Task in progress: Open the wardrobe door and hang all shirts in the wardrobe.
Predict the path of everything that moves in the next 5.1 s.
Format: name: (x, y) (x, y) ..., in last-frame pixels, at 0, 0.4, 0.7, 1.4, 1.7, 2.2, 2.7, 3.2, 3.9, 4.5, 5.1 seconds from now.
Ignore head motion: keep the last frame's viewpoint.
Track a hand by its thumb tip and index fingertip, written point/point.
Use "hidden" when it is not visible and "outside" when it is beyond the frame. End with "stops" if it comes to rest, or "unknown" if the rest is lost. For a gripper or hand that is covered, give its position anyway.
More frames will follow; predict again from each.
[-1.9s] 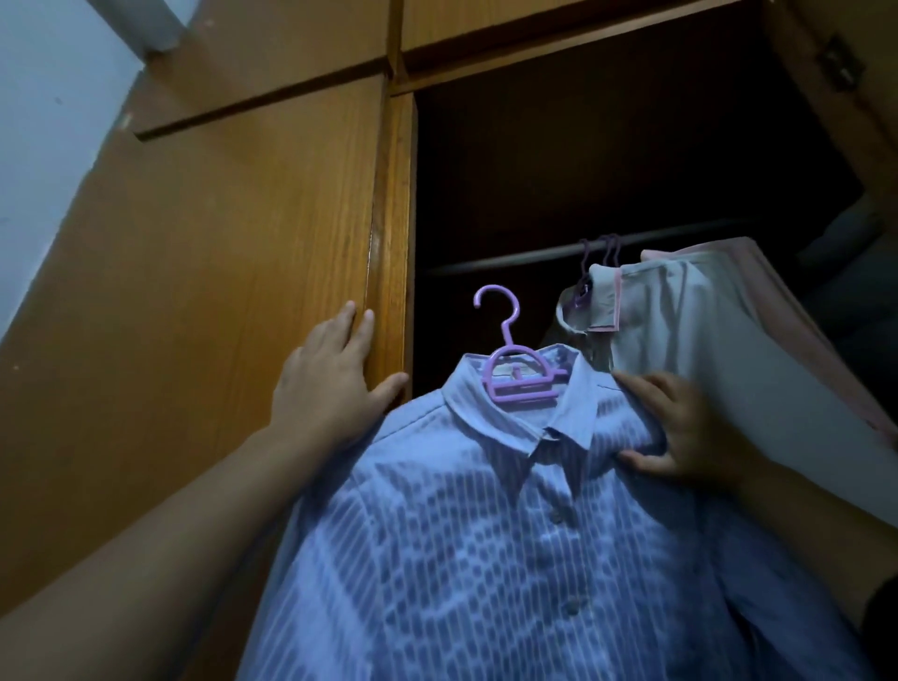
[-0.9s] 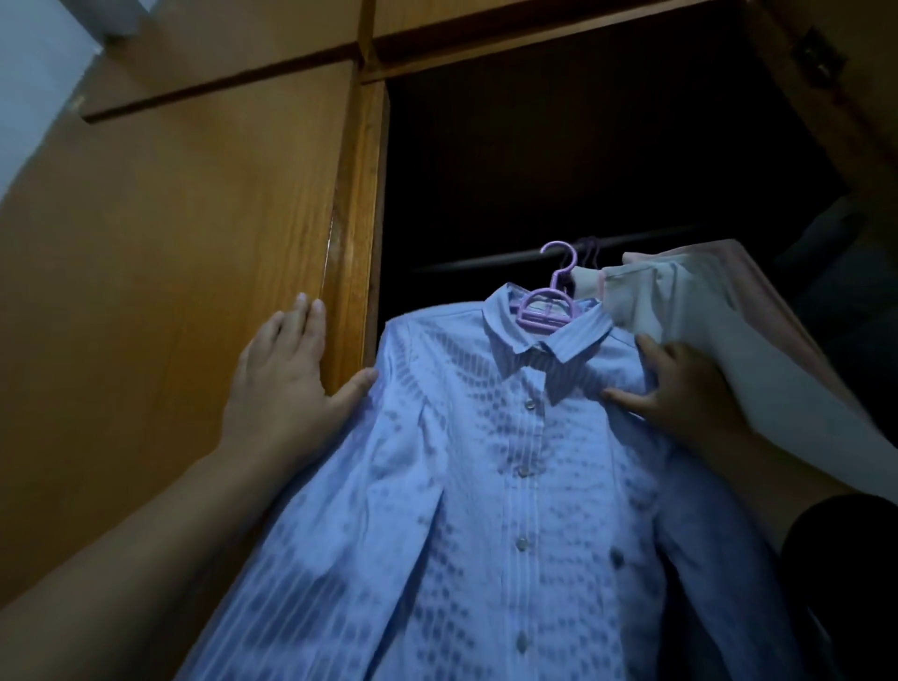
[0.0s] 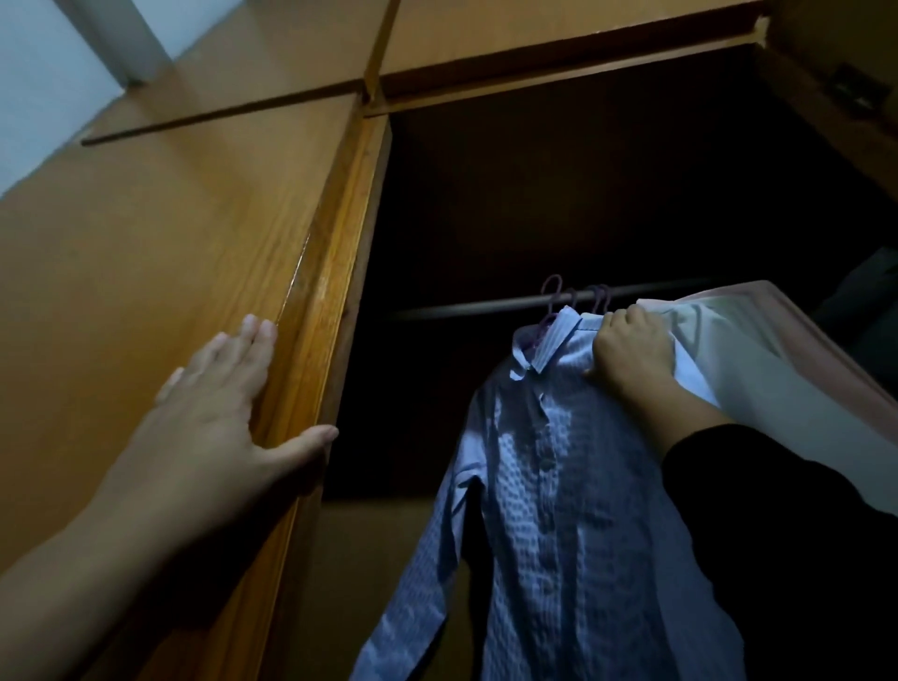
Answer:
light blue striped shirt on hanger: hidden hidden (596, 562) outside hidden hidden hidden hidden hidden hidden hidden

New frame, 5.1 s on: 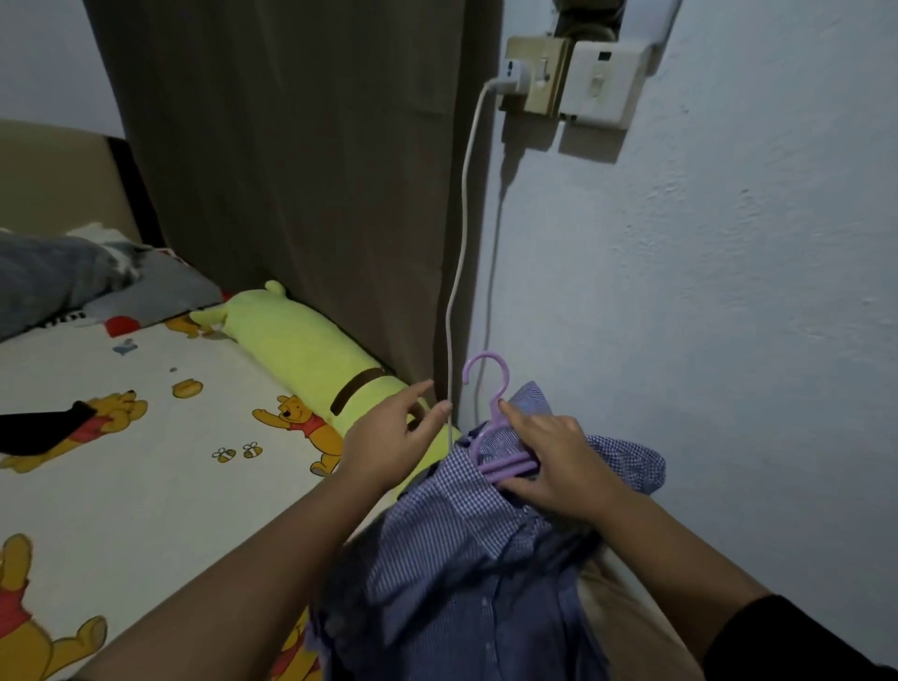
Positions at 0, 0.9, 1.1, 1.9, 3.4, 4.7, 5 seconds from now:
blue checked shirt on hanger: (470, 583) (466, 582) (465, 576) (461, 519) outside hidden hidden
dark blue pinstriped shirt on hanger: (530, 400) (518, 409) (514, 406) (329, 556) (698, 353) hidden hidden
left hand: (447, 398)/(430, 374) (411, 449)/(403, 487) (397, 435)/(402, 474) (424, 359)/(406, 353) outside unknown
right hand: (490, 478)/(495, 392) (457, 476)/(448, 426) (456, 475)/(447, 426) (455, 401)/(460, 336) outside unknown

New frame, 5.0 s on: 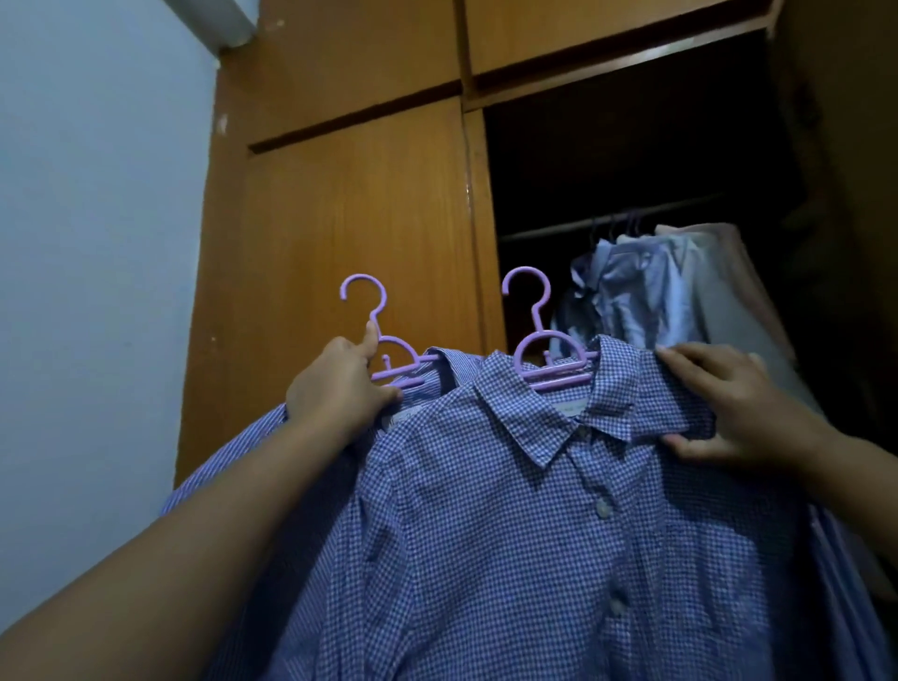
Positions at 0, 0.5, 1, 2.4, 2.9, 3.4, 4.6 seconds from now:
blue checked shirt on hanger: (575, 548) (633, 495) (635, 452) (633, 387) (622, 358) (633, 352) (675, 314)
dark blue pinstriped shirt on hanger: (288, 562) (357, 530) (378, 513) (497, 410) (504, 384) (517, 379) (548, 391)
left hand: (404, 385)/(373, 311) (414, 360)/(386, 298) (448, 348)/(429, 291) (501, 322)/(485, 273) (510, 308)/(494, 258) (525, 305)/(512, 258) (546, 308)/(530, 262)
right hand: (660, 439)/(659, 347) (682, 399)/(686, 312) (695, 363)/(721, 301) (609, 296)/(623, 262) (609, 266)/(618, 246) (626, 263)/(628, 251) (585, 352)/(591, 294)

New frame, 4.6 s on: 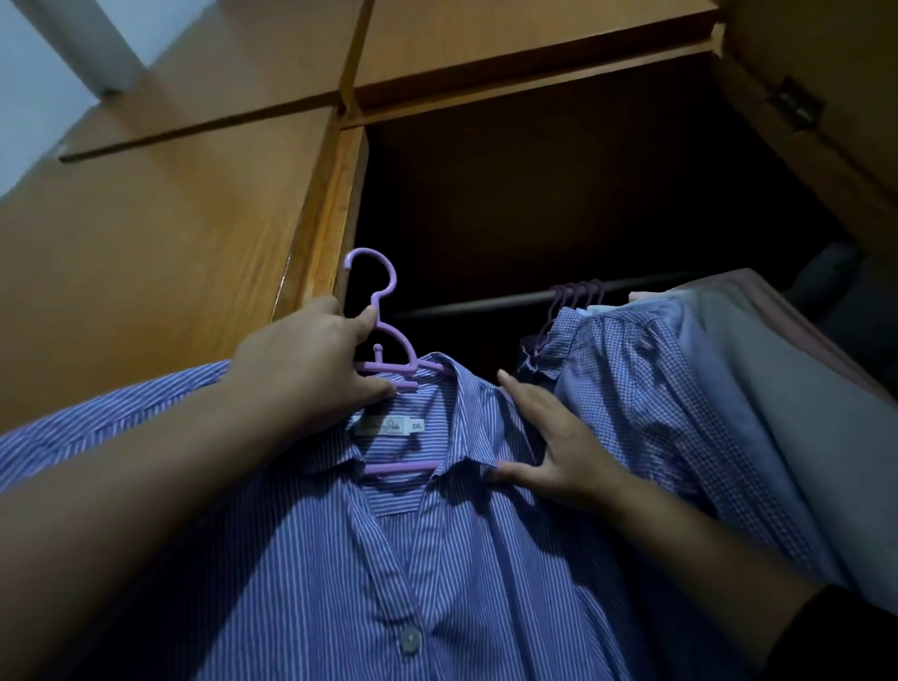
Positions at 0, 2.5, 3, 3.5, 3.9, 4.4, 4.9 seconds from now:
dark blue pinstriped shirt on hanger: (393, 562) hidden hidden (533, 536) (508, 594) stops

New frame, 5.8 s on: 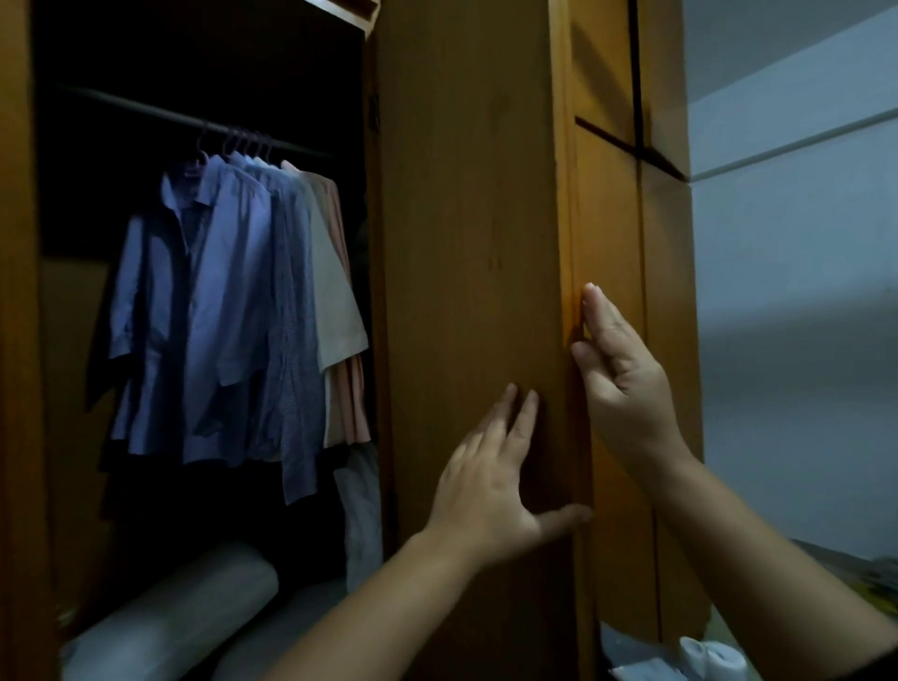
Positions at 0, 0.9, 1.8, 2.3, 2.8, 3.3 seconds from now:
wooden wardrobe door with sticker: (477, 337) (318, 340) (279, 346) (283, 347) (286, 348) (288, 357)
left hand: (594, 511)/(535, 388) (246, 455)/(191, 348) (101, 449)/(41, 355) (136, 469)/(83, 370) (133, 476)/(77, 376) (132, 476)/(77, 378)
right hand: (575, 347)/(587, 286) (251, 397)/(246, 327) (144, 429)/(173, 357) (153, 456)/(189, 367) (154, 458)/(196, 366) (156, 455)/(197, 367)

